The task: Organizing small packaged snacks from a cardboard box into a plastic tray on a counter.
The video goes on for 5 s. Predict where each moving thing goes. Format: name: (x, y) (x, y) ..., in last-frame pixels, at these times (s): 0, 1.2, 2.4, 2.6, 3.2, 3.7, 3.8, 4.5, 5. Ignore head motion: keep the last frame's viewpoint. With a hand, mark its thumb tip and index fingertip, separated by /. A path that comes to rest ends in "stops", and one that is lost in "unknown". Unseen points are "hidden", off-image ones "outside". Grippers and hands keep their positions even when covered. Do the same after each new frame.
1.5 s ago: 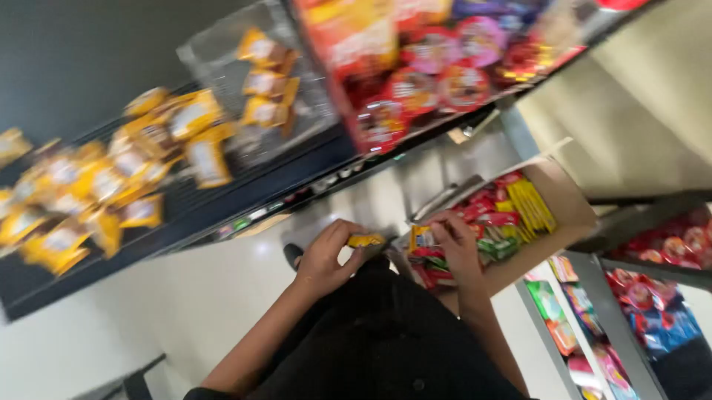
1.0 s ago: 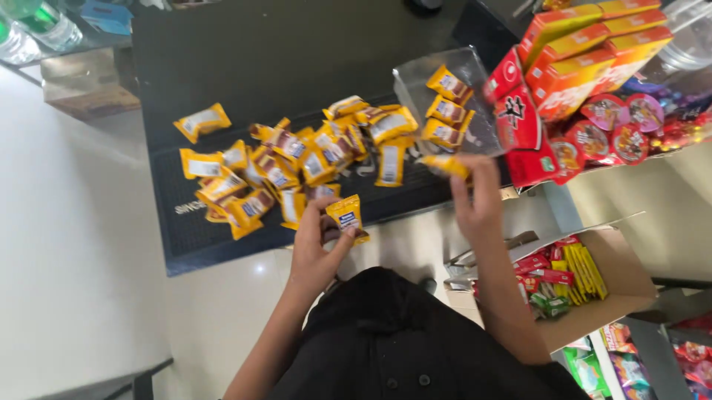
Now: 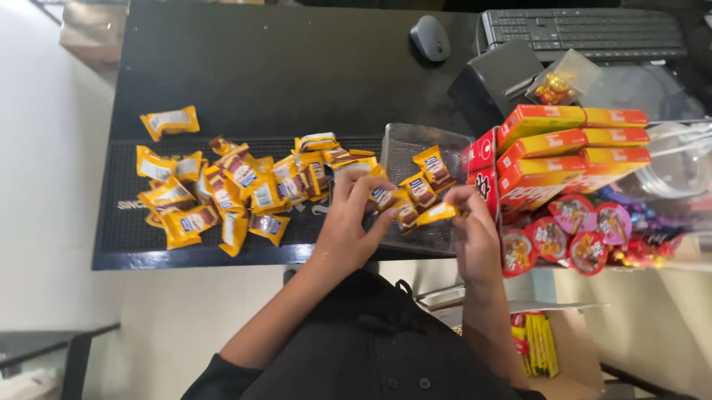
yellow brownie packet: (380, 196) (383, 208) (432, 183) (427, 194) (432, 184) (435, 179) (430, 171) stops
yellow brownie packet: (437, 212) hidden (443, 209) (449, 202) (457, 185) (452, 179) stops
yellow brownie packet: (418, 189) (421, 150) (428, 138) stops
yellow brownie packet: (404, 211) (399, 144) (404, 138) stops
yellow brownie packet: hidden hidden hidden hidden hidden hidden hidden (369, 175) (415, 192)
yellow brownie packet: (361, 159) (361, 159) (361, 159) (361, 159) (361, 159) (361, 159) (363, 159) (377, 163) (388, 167)
left hand: (394, 210)/(388, 187) (389, 225)/(390, 202) (419, 199)/(439, 177) (418, 206)/(443, 160) (424, 215)/(428, 165) (426, 203)/(440, 166) (415, 199)/(423, 158) (352, 165)/(356, 155) (371, 164)/(371, 155)
right hand: (458, 212)/(451, 192) (409, 165)/(429, 136) (452, 217)/(445, 201) (458, 217)/(452, 202) (449, 216)/(463, 190) (445, 217)/(448, 194) (443, 216)/(446, 191) (372, 189)/(377, 150) (423, 193)/(417, 166)

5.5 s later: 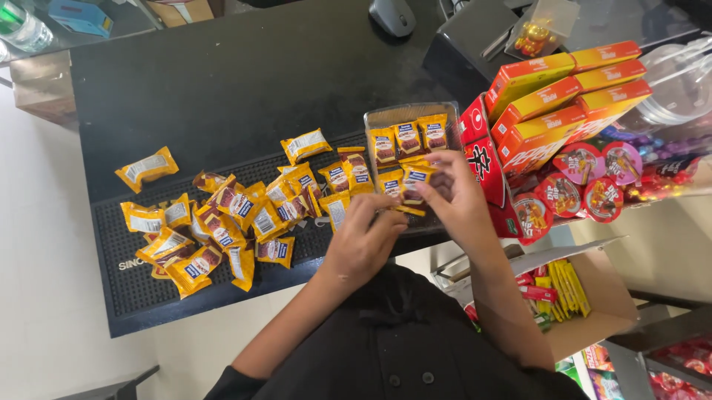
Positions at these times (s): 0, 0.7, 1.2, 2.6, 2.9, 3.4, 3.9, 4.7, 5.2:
yellow brownie packet: (416, 181) (404, 206) (395, 209) stops
yellow brownie packet: hidden (349, 156) (349, 156) (349, 156) (353, 163) (371, 180) (442, 194) (440, 194) hidden
left hand: (402, 230)/(400, 220) (383, 197)/(384, 174) (380, 191)/(387, 177) (351, 193)/(359, 170) (349, 189)/(356, 171) (348, 189)/(354, 178) (418, 200)/(420, 194) (411, 194)/(423, 168) (450, 236)/(441, 213)
right hand: (417, 187)/(425, 159) (407, 209)/(412, 186) (398, 215)/(397, 196) (433, 222)/(432, 217) (428, 223)/(422, 212) (455, 196)/(446, 186) (454, 213)/(457, 200) (449, 208)/(438, 196) (441, 177)/(434, 168)

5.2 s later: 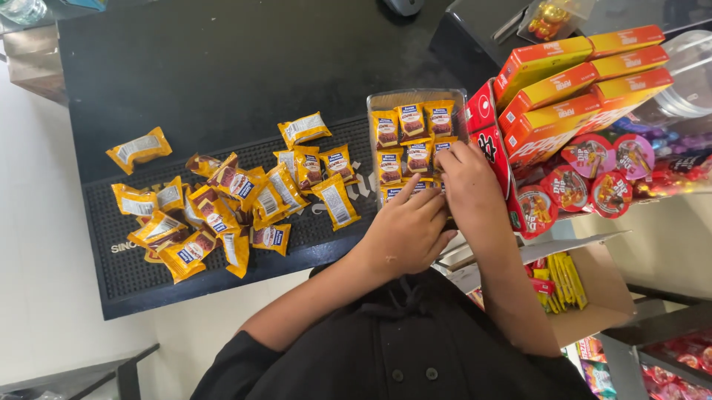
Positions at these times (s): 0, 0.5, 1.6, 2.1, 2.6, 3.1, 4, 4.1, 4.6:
yellow brownie packet: (336, 201) hidden (420, 174) (398, 196) hidden hidden hidden hidden hidden
yellow brownie packet: (337, 163) (337, 163) (343, 163) (363, 186) (393, 196) (389, 201) hidden hidden hidden
yellow brownie packet: (308, 168) (308, 168) (308, 168) (308, 168) (308, 168) (304, 172) (443, 199) (440, 201) hidden
left hand: (454, 236)/(446, 212) (362, 205)/(363, 181) (353, 205)/(353, 170) (363, 208)/(355, 177) (400, 233)/(397, 216) (309, 194)/(314, 168) (418, 232)/(416, 214) (413, 230)/(413, 214) (266, 182)/(242, 154)
right hand: (447, 174)/(440, 164) (404, 187)/(401, 177) (426, 201)/(424, 182) (427, 204)/(422, 191) (425, 207)/(432, 182) (450, 189)/(447, 180) (444, 202)/(442, 182) (445, 203)/(438, 187) (379, 198)/(375, 181)

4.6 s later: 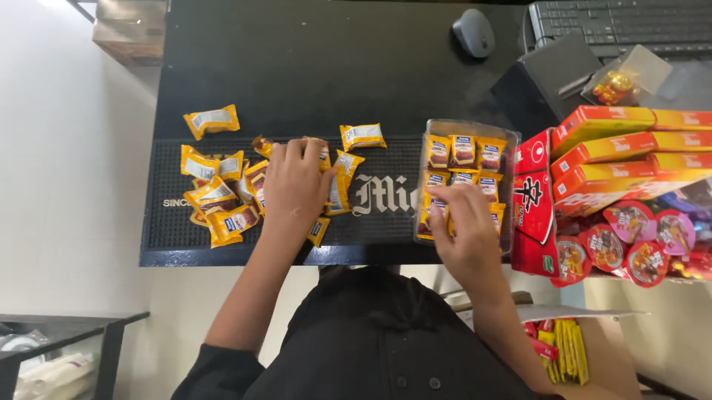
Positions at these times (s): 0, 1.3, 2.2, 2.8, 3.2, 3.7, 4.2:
yellow brownie packet: (319, 156) (449, 179) hidden hidden hidden hidden hidden
yellow brownie packet: (337, 193) (337, 193) (444, 209) (471, 187) (472, 184) (479, 186) hidden
yellow brownie packet: (347, 166) (347, 166) (347, 166) (347, 166) (347, 166) (425, 195) (500, 205)
left hand: (331, 172)/(319, 142) (434, 234)/(437, 213) (433, 230)/(436, 196) (445, 219)/(450, 205) (408, 196)/(412, 174) (415, 197)/(413, 176) (481, 223)/(476, 210)
right hand: (436, 208)/(437, 191) (456, 202)/(444, 186) (455, 217)/(458, 192) (481, 177)/(480, 162) (470, 190)/(481, 177) (487, 214)/(494, 192) (495, 219)/(515, 191)

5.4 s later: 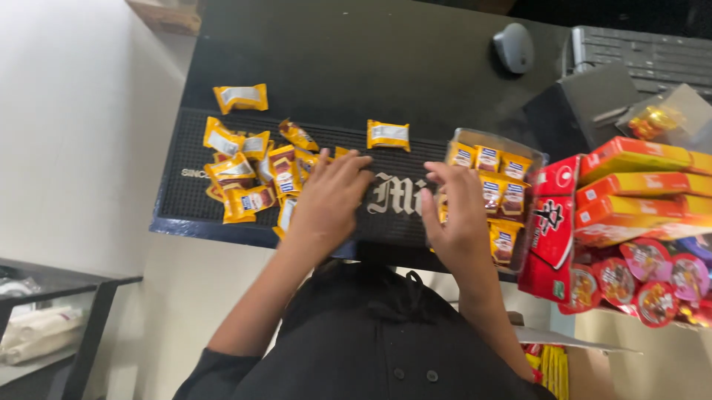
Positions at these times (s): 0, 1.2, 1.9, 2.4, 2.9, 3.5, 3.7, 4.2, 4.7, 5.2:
yellow brownie packet: (346, 157) (482, 168) hidden hidden hidden hidden hidden hidden hidden hidden
yellow brownie packet: (388, 134) (388, 134) (388, 134) (388, 134) (426, 156) (525, 158) (507, 162) hidden hidden hidden
yellow brownie packet: (240, 98) (240, 98) (240, 98) (240, 98) (240, 98) (240, 98) (240, 98) (240, 98) (240, 98) (273, 123)
yellow brownie packet: hidden (239, 150) (239, 150) (239, 150) (239, 150) (239, 150) (239, 150) (239, 150) (239, 150) (245, 136)
left hand: (356, 195)/(370, 175) (470, 231)/(469, 194) (470, 170)/(473, 131) (461, 188)/(462, 157) (425, 158)/(421, 147) (485, 196)/(492, 180) (488, 196)/(489, 182) (449, 201)/(458, 175) (272, 169)/(270, 156) (259, 176)/(267, 147)
right hand: (429, 190)/(433, 166) (481, 166)/(492, 160) (491, 186)/(513, 160) (511, 167)/(523, 154) (478, 188)/(491, 156) (541, 158)/(550, 141) (519, 163)/(529, 145) (463, 161)/(468, 143) (271, 144)/(267, 128) (284, 135)/(267, 126)

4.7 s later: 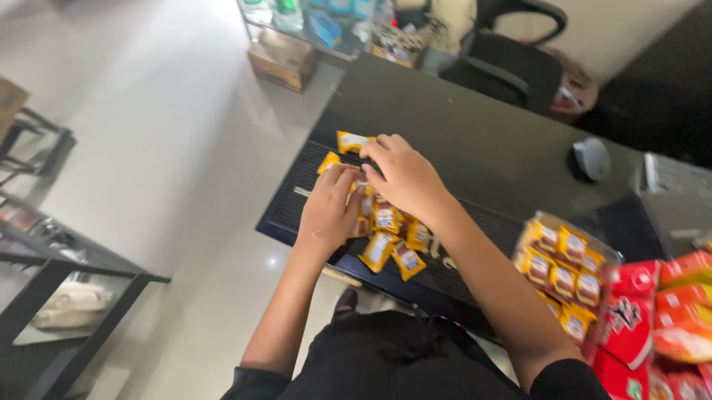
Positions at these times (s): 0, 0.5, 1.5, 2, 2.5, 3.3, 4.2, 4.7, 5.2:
yellow brownie packet: (354, 142) (355, 155) (480, 198) (630, 283) (613, 237) (607, 255) (600, 248) (560, 244) (580, 244)
yellow brownie packet: (329, 163) (340, 155) (360, 138) (488, 226) (525, 241) (519, 249) (534, 244) stops
left hand: (360, 191)/(362, 179) (338, 195)/(354, 173) (351, 137)/(363, 132) (469, 209)/(485, 213) (517, 255)/(521, 243) (507, 259)/(513, 243) (525, 261)/(529, 251) (529, 265)/(526, 256) (530, 266)/(531, 251)
right hand: (365, 170)/(366, 156) (360, 167)/(349, 156) (476, 195)/(476, 185) (613, 285)/(640, 274) (610, 243)/(627, 232) (612, 261)/(639, 261) (611, 253)/(620, 236) (573, 244)/(587, 237) (594, 249)/(599, 242)

